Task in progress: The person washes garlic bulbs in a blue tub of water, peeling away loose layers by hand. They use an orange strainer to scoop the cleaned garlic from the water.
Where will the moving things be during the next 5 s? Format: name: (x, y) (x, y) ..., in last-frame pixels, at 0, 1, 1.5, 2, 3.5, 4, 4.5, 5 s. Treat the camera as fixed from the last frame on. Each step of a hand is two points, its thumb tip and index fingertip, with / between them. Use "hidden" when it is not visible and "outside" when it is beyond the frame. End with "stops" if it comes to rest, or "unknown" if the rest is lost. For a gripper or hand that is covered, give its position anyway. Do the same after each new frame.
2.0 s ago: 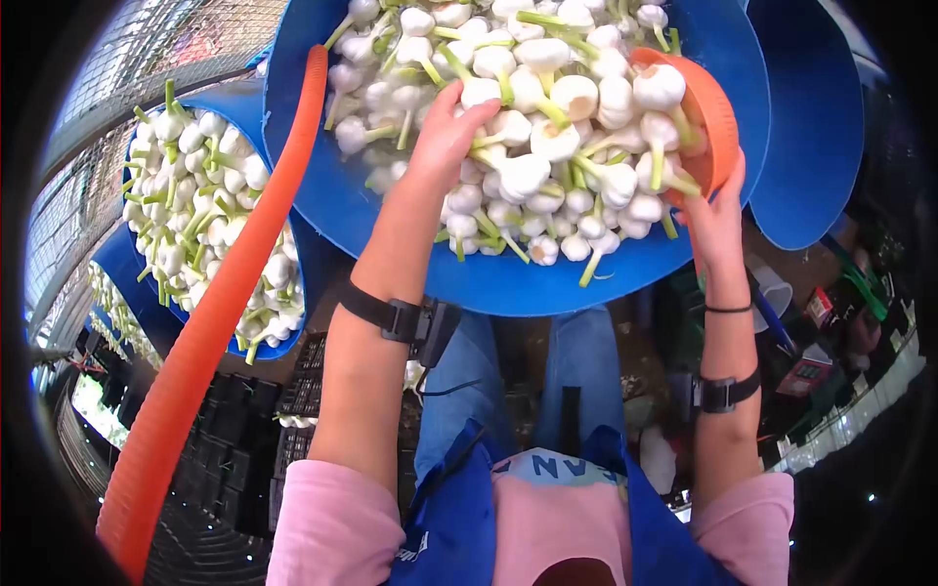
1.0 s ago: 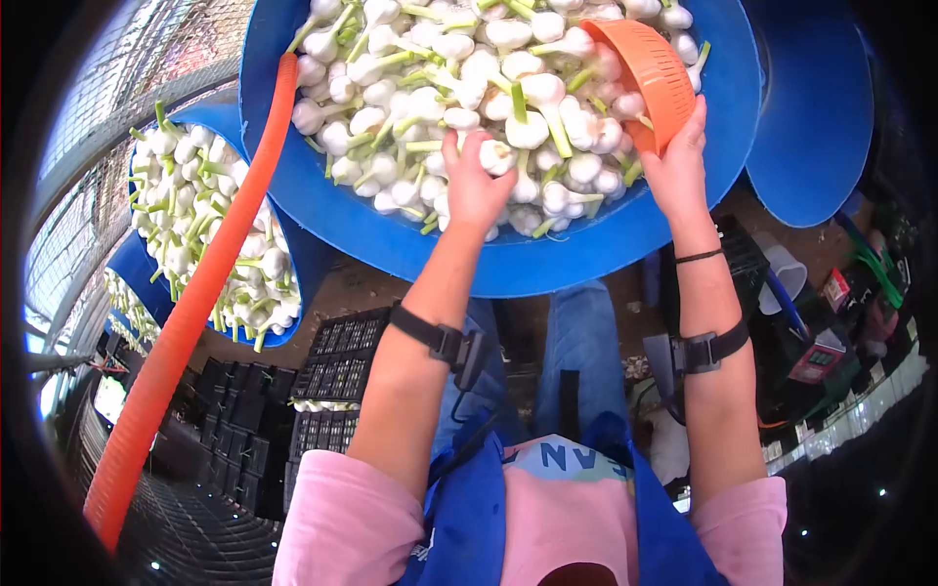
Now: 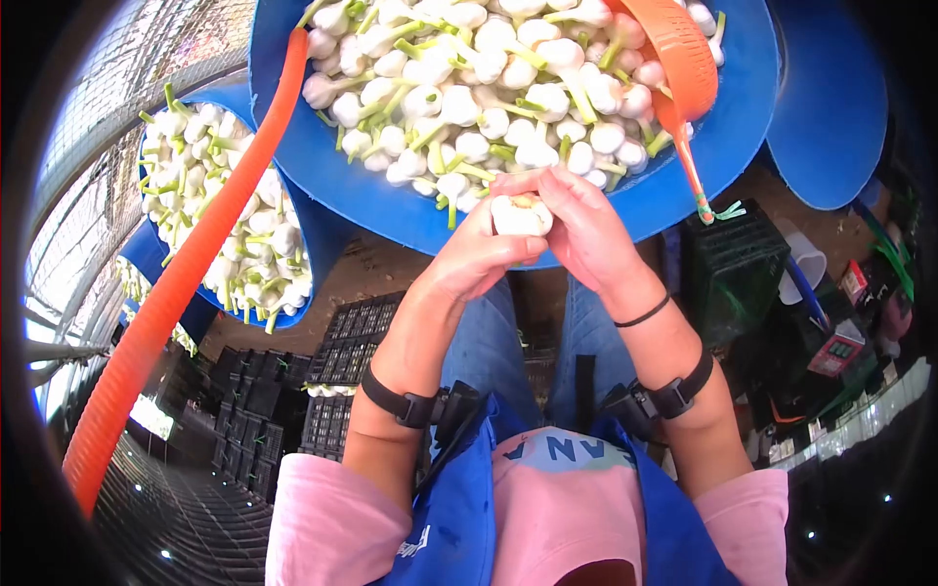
orange plastic strainer: (673, 56) (673, 56) (673, 56) (673, 56) (639, 43) (638, 13) (602, 58) outside
left hand: (537, 246)/(543, 206) (524, 274)/(549, 225) (442, 135)/(414, 105) (547, 118)/(527, 108) (425, 132)/(365, 110) (459, 76)/(408, 66) (435, 92)/(400, 76) (365, 21)/(368, 51)
right hand: (532, 189)/(507, 185) (546, 241)/(538, 223) (564, 115)/(562, 69) (573, 113)/(581, 81) (623, 115)/(682, 42) (648, 51)/outside (632, 120)/(667, 46) outside

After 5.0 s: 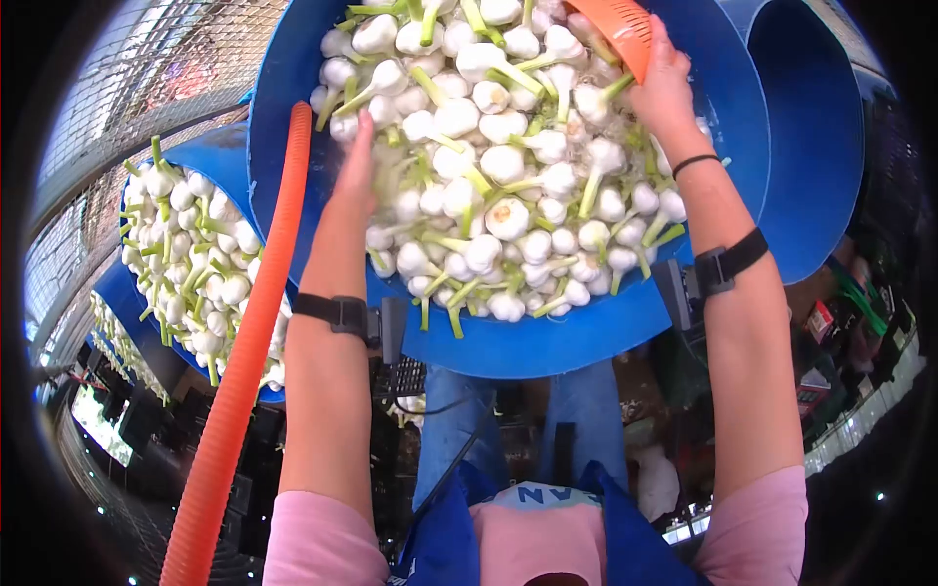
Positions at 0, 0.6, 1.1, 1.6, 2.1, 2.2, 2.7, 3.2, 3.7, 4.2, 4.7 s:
orange plastic strainer: (616, 29) (643, 116) (648, 160) (637, 187) (621, 306) (627, 329) (699, 421) (740, 448) (741, 435) (744, 412) (605, 169)
scoopful of garlic bulbs: hidden (531, 158) (555, 150) (598, 157) (442, 166) (447, 168) (599, 286) (705, 378) (700, 348) stops
left hand: (373, 110)/(368, 135) (469, 153)/(462, 125) (521, 137)/(496, 118) (584, 171)/(567, 143) (514, 252)/(478, 183) (547, 306)/(508, 215) (740, 455)/(742, 405) (754, 444)/(762, 420) (715, 392)/(714, 370) (555, 335)/(523, 308) (415, 177)/(406, 203)
right hand: (635, 82)/(652, 19) (634, 137)/(639, 102) (665, 209)/(678, 153) (666, 266)/(684, 193) (598, 368)/(659, 300) (595, 389)/(656, 322) (661, 455)/(699, 418) (717, 460)/(733, 461) (719, 443)/(739, 453) (712, 432)/(781, 431) (602, 230)/(658, 179)

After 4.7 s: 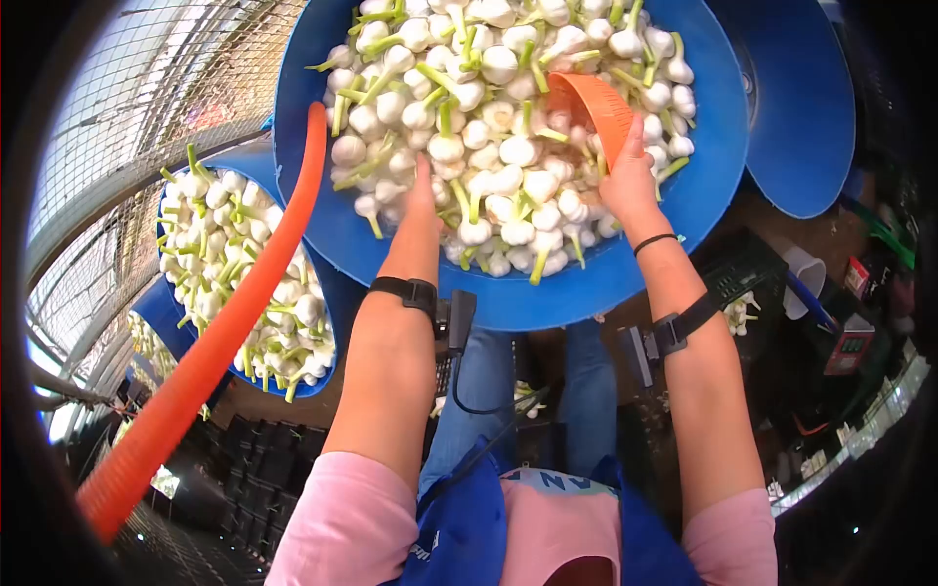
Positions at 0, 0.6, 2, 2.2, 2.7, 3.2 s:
orange plastic strainer: (592, 117) (597, 166) (624, 182) (607, 171) (547, 130) (557, 130)
left hand: (424, 157)/(423, 187) (422, 170)/(406, 164) (222, 100)/(233, 104) (358, 78)/(325, 76) (402, 102)/(401, 118) (443, 109)/(466, 128)
right hand: (603, 175)/(642, 115) (620, 224)/(656, 156) (629, 251)/(686, 195) (608, 237)/(668, 180) (559, 171)/(585, 147) (560, 169)/(581, 135)

